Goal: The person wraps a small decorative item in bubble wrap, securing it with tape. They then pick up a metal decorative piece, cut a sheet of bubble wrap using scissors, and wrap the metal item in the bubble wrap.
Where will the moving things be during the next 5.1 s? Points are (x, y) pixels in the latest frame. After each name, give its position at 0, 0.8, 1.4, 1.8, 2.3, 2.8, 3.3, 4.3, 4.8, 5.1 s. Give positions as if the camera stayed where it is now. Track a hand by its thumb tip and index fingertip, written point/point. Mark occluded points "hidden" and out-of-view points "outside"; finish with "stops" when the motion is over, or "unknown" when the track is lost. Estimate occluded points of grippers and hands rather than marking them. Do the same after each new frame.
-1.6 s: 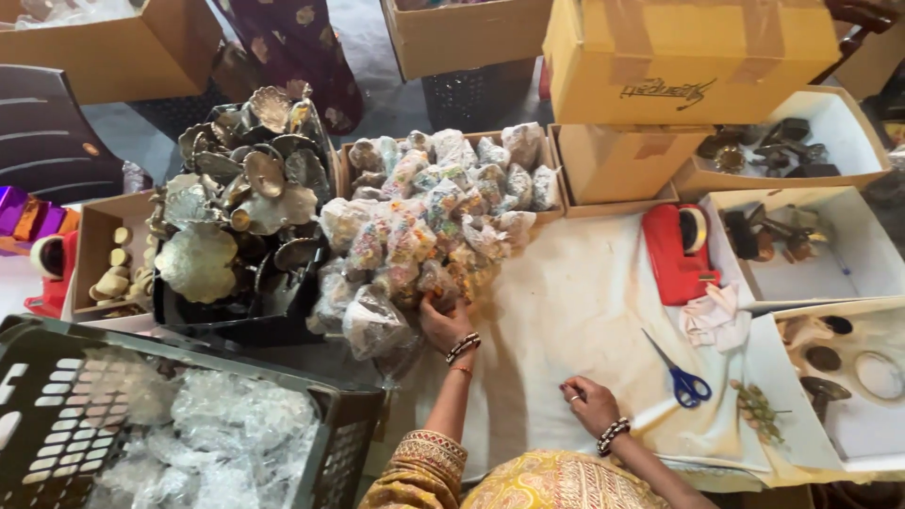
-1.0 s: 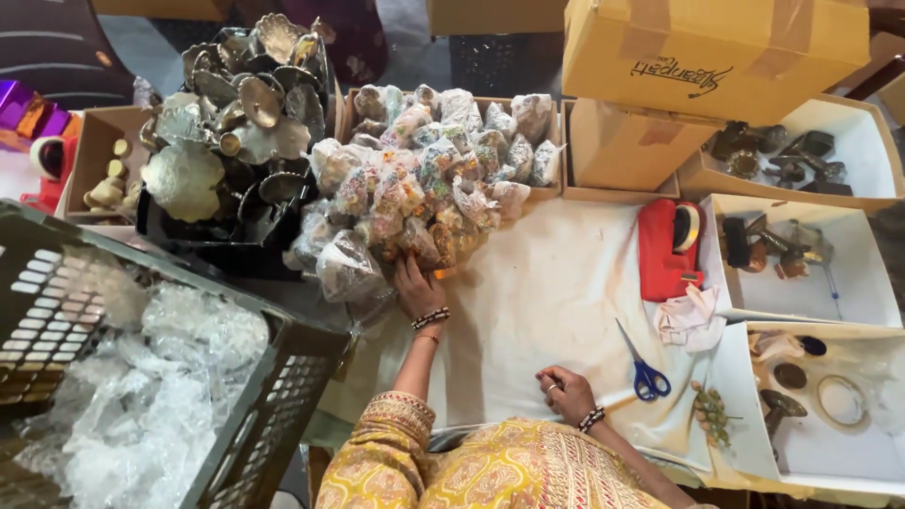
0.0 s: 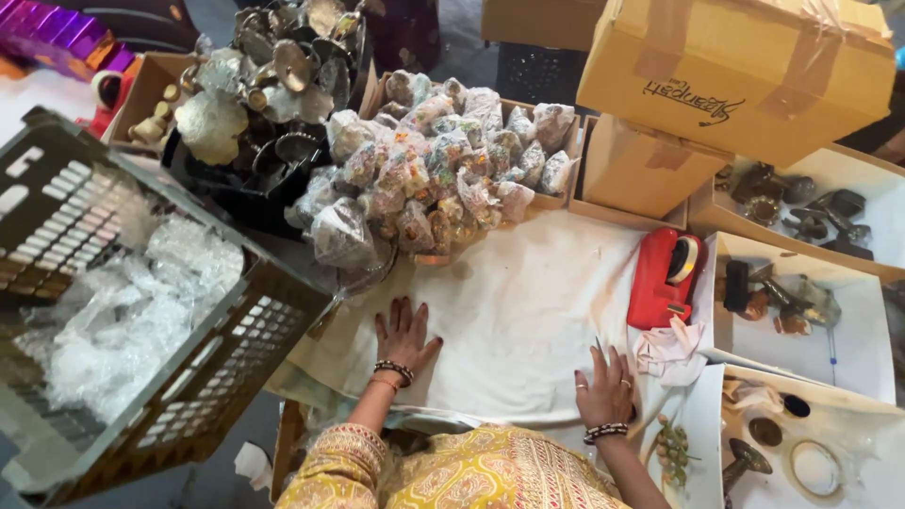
small round scalloped metal ornament: hidden hidden hidden hidden (219, 83) (240, 35) (528, 115) (514, 301) stops
left hand: (438, 342)/(421, 306) (445, 342)/(429, 315) (509, 285)/(516, 270) (329, 81)/(318, 64) (236, 104)/(205, 121) (228, 55)/(228, 58) (504, 108)/(500, 123) (486, 363)/(487, 328) (456, 337)/(454, 330) (340, 356)/(327, 317)
right hand: (578, 374)/(594, 349) (582, 380)/(595, 357) (589, 381)/(602, 360) (595, 388)/(605, 368) (592, 392)/(601, 374) (591, 390)/(602, 369) (583, 379)/(595, 364) (576, 377)/(587, 361) (587, 366)/(597, 353) (603, 359)/(612, 344)

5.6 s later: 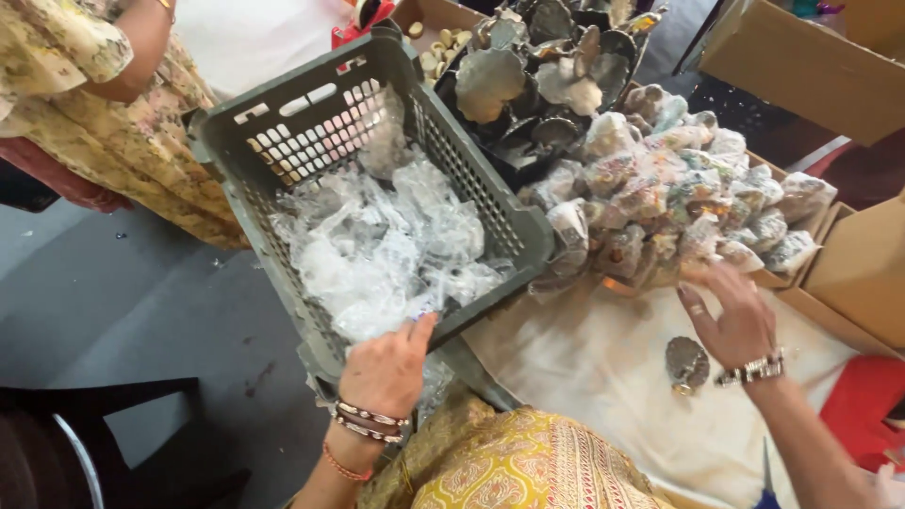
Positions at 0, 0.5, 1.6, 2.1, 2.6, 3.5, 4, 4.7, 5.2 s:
clear bubble wrap sheet: hidden (411, 193) (387, 164) (536, 284) (644, 353) (654, 476) (662, 422) (723, 424) (706, 417)
left hand: (408, 343)/(426, 316) (422, 346)/(428, 332) (426, 350)/(436, 313) (510, 375)/(484, 280) (586, 329)/(593, 298) (645, 427)/(655, 416) (668, 414)/(682, 388) (553, 252)/(532, 216) (716, 454)/(735, 387)
right hand: (683, 293)/(685, 272) (419, 218)/(416, 192) (426, 185)/(404, 151) (591, 325)/(580, 289) (775, 409)/(786, 389) (677, 437)/(679, 405) (676, 432)/(682, 395) (743, 446)/(742, 428) (724, 434)/(730, 414)

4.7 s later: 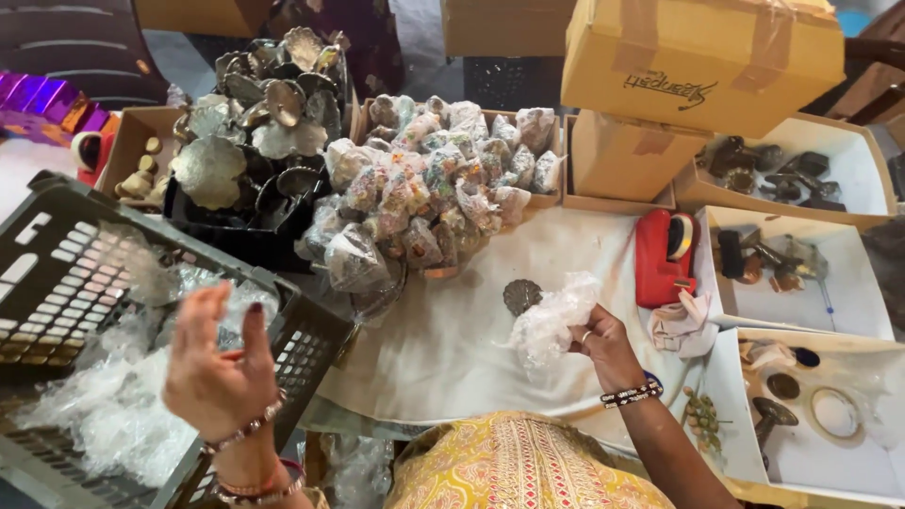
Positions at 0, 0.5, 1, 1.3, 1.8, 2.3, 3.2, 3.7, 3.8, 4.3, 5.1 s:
clear bubble wrap sheet: (553, 320) (522, 327) (492, 286) (556, 310) (542, 322) (546, 330) (537, 324) (532, 334) (531, 329) (524, 351) (541, 342)
left hand: (260, 297)/(219, 282) (531, 354)/(519, 293) (501, 303)/(510, 298) (524, 330)/(527, 306) (499, 329)/(493, 284) (449, 316)/(449, 298) (437, 281)/(444, 271) (505, 318)/(496, 293) (480, 297)/(481, 293) (527, 319)/(524, 307) (525, 338)/(517, 312)
right hand: (573, 326)/(566, 313) (547, 329)/(544, 311) (531, 335)/(540, 302) (571, 308)/(564, 300) (580, 313)/(574, 303) (593, 315)/(590, 315) (596, 309)/(594, 312) (568, 311)/(561, 319) (579, 319)/(575, 324) (540, 333)/(540, 306) (561, 312)/(553, 309)

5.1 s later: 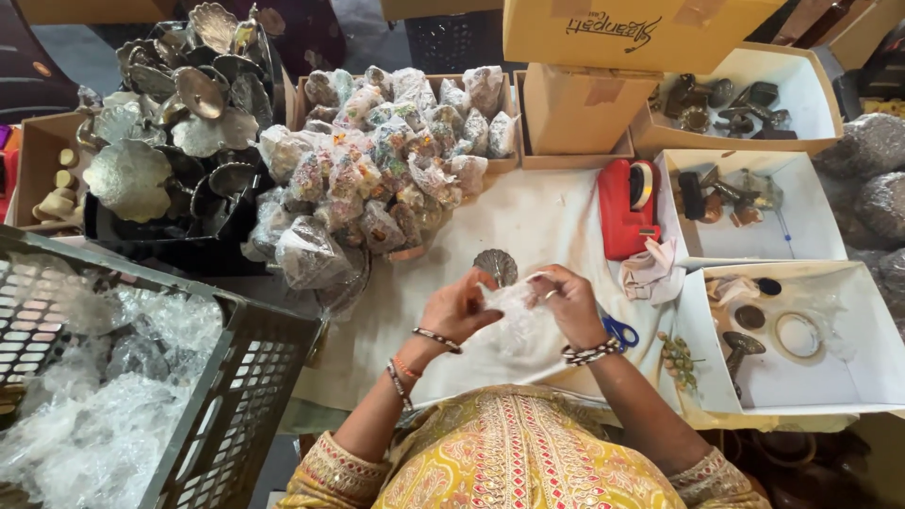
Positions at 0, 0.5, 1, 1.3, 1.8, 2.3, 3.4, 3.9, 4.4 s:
clear bubble wrap sheet: (516, 317) (508, 313) (494, 315) (488, 318) (476, 304) (488, 315) (501, 330) (460, 311) (442, 327)
left hand: (499, 316)/(488, 291) (458, 290)/(457, 285) (486, 289)/(479, 279) (480, 298)/(477, 275) (447, 265)/(449, 263) (483, 284)/(485, 290) (486, 293)/(491, 305) (444, 277)/(447, 282) (432, 282)/(430, 284)
right hand: (532, 284)/(525, 282) (570, 271)/(562, 274) (509, 301)/(510, 270) (506, 304)/(518, 296) (513, 313)/(526, 313) (501, 301)/(502, 288) (511, 314)/(513, 314) (587, 317)/(581, 307) (616, 340)/(625, 324)

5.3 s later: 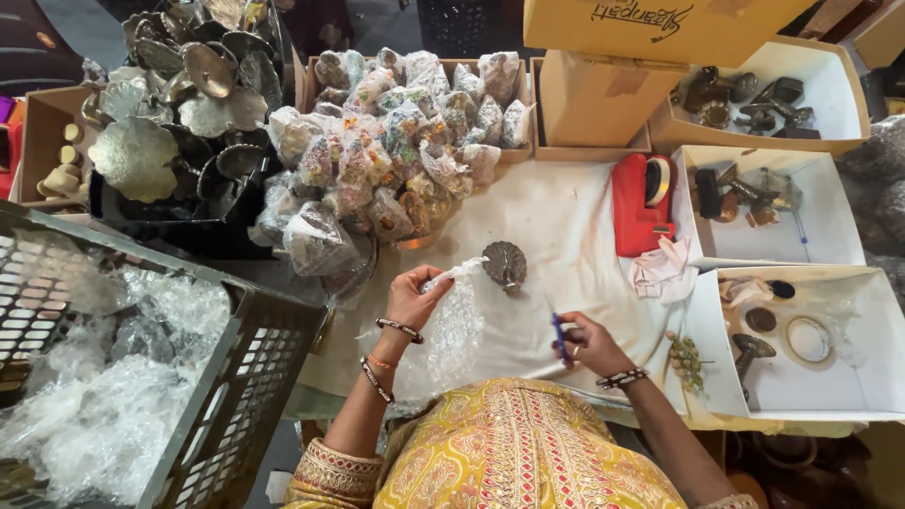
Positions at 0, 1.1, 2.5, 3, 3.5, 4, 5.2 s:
clear bubble wrap sheet: (452, 322) (440, 338) (501, 324) (483, 315) (486, 298) (485, 309) (498, 304)
blue-handled scissors: (559, 335) (479, 321) (565, 278) (500, 316) (542, 281) (530, 295) (552, 283)
left hand: (449, 279)/(447, 282) (454, 298)/(449, 298) (477, 340)/(488, 299) (484, 307)/(491, 291) (468, 286)/(467, 261) (481, 285)/(480, 290) (483, 289)/(481, 268)
right hand: (564, 343)/(560, 320) (506, 339)/(490, 315) (539, 286)/(552, 267) (489, 314)/(500, 275) (518, 296)/(530, 273) (498, 301)/(513, 272) (509, 294)/(523, 271)

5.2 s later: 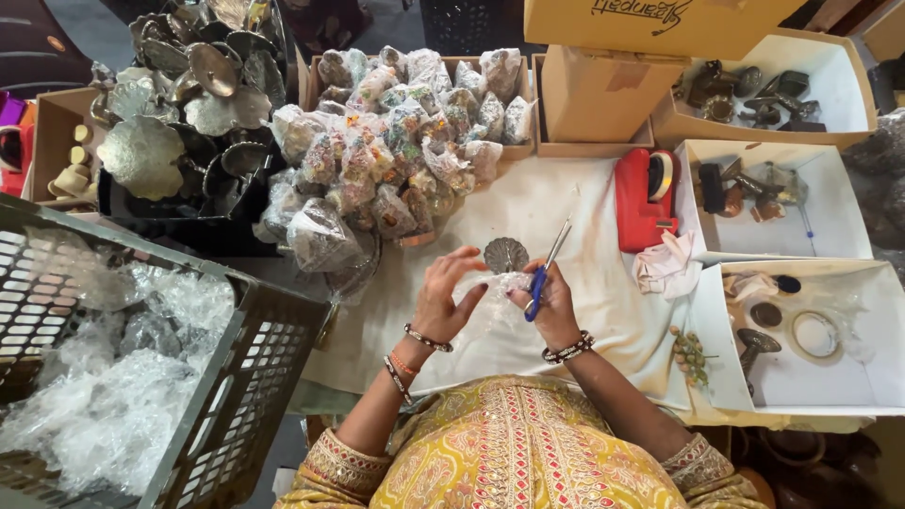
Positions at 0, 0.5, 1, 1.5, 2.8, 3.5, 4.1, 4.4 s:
clear bubble wrap sheet: (501, 303) (498, 295) (495, 295) (499, 302) (480, 314) (491, 318) (489, 309) (456, 310)
blue-handled scissors: (543, 277) (539, 282) (531, 287) (547, 278) (571, 261) (554, 274) (541, 279) (541, 295)
left hand: (485, 288)/(483, 266) (495, 290)/(491, 277) (493, 295)/(488, 294) (488, 297)/(478, 258) (448, 304)/(457, 279) (473, 287)/(476, 276) (483, 298)/(487, 268) (444, 272)/(442, 259)
right hand: (512, 292)/(526, 270) (511, 296)/(526, 273) (506, 302)/(519, 277) (511, 295)/(528, 271) (536, 283)/(549, 257) (521, 292)/(534, 267) (511, 294)/(524, 270) (524, 310)/(550, 286)

